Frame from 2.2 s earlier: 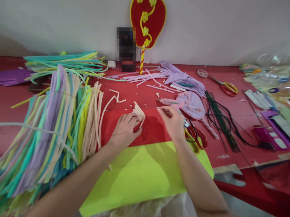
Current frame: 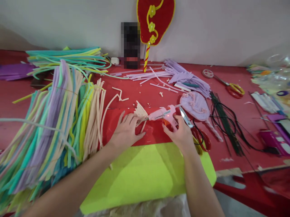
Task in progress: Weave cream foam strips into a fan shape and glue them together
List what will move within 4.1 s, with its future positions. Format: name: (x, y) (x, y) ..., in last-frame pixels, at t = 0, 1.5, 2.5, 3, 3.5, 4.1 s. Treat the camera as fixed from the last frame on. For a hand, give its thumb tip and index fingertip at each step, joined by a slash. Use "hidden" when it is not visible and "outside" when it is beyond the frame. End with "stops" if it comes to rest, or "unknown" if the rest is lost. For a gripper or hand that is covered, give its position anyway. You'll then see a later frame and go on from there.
pink hot glue gun: (166, 115) (163, 117) (168, 115) (169, 115) (179, 110) (176, 110)
left hand: (143, 131)/(141, 120) (143, 131)/(139, 121) (141, 130)/(139, 122) (140, 128)/(139, 122) (139, 127)/(140, 123) (138, 126)/(139, 123)
right hand: (164, 126)/(172, 118) (163, 127)/(169, 122) (168, 125)/(174, 120) (169, 124)/(175, 119) (174, 119)/(184, 117) (175, 117)/(177, 113)

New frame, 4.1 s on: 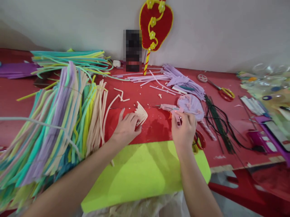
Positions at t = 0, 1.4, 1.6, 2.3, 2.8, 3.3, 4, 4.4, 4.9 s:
right hand: (173, 116)/(175, 113) (148, 118)/(145, 116) (147, 119)/(144, 116) (147, 119)/(145, 116) (147, 120)/(144, 117) (147, 120)/(144, 116) (147, 120)/(144, 116) (147, 118)/(144, 117) (154, 128)/(145, 121)

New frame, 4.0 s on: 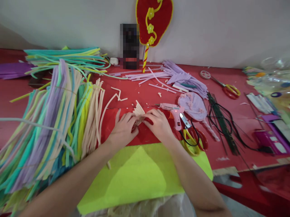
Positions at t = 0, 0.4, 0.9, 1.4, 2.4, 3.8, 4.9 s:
right hand: (145, 120)/(142, 117) (145, 119)/(142, 117) (152, 129)/(142, 122) (153, 129)/(141, 121) (145, 135)/(144, 123) (145, 134)/(142, 124) (147, 130)/(144, 121)

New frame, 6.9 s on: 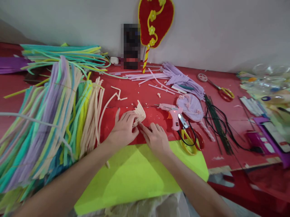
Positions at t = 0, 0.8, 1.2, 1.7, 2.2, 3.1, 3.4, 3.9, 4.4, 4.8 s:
pink hot glue gun: (173, 112) (173, 112) (173, 112) (173, 112) (173, 111) (188, 102) (187, 102) stops
left hand: (135, 127)/(139, 120) (133, 127)/(138, 120) (133, 126)/(138, 120) (135, 127)/(139, 120) (132, 119)/(136, 115) (145, 133)/(151, 126) (125, 117)/(124, 116) (114, 116)/(112, 114) (137, 126)/(134, 122) (135, 127)/(136, 124)
right hand: (143, 132)/(140, 123) (142, 134)/(137, 126) (142, 134)/(137, 126) (158, 125)/(156, 123) (174, 119)/(178, 120) (192, 111)/(193, 113) (193, 107)/(194, 107) (152, 111)/(149, 112) (151, 112)/(148, 113) (150, 113)/(147, 113)

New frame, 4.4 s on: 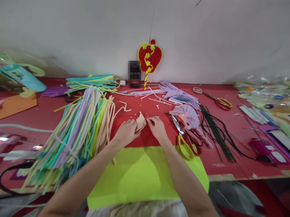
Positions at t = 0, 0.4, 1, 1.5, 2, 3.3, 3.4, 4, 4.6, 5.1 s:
cream woven fan piece: (141, 122) (142, 121) (142, 121) (143, 119) (144, 116) (143, 118) (143, 118) (144, 119) (147, 117) (147, 117)
left hand: (138, 131)/(136, 128) (137, 131)/(137, 129) (137, 131)/(137, 129) (137, 129)/(137, 127) (136, 122)/(136, 121) (130, 117)/(130, 117) (131, 118)/(130, 117) (132, 118)/(131, 118) (134, 119)/(134, 120) (135, 119)/(135, 119)
right hand: (149, 119)/(147, 121) (148, 120)/(146, 120) (148, 119)/(148, 119) (146, 121)/(148, 113) (145, 119)/(146, 118) (142, 122)/(142, 122) (142, 122)/(142, 122) (140, 123)/(141, 125) (143, 122)/(143, 123) (144, 121)/(144, 121)

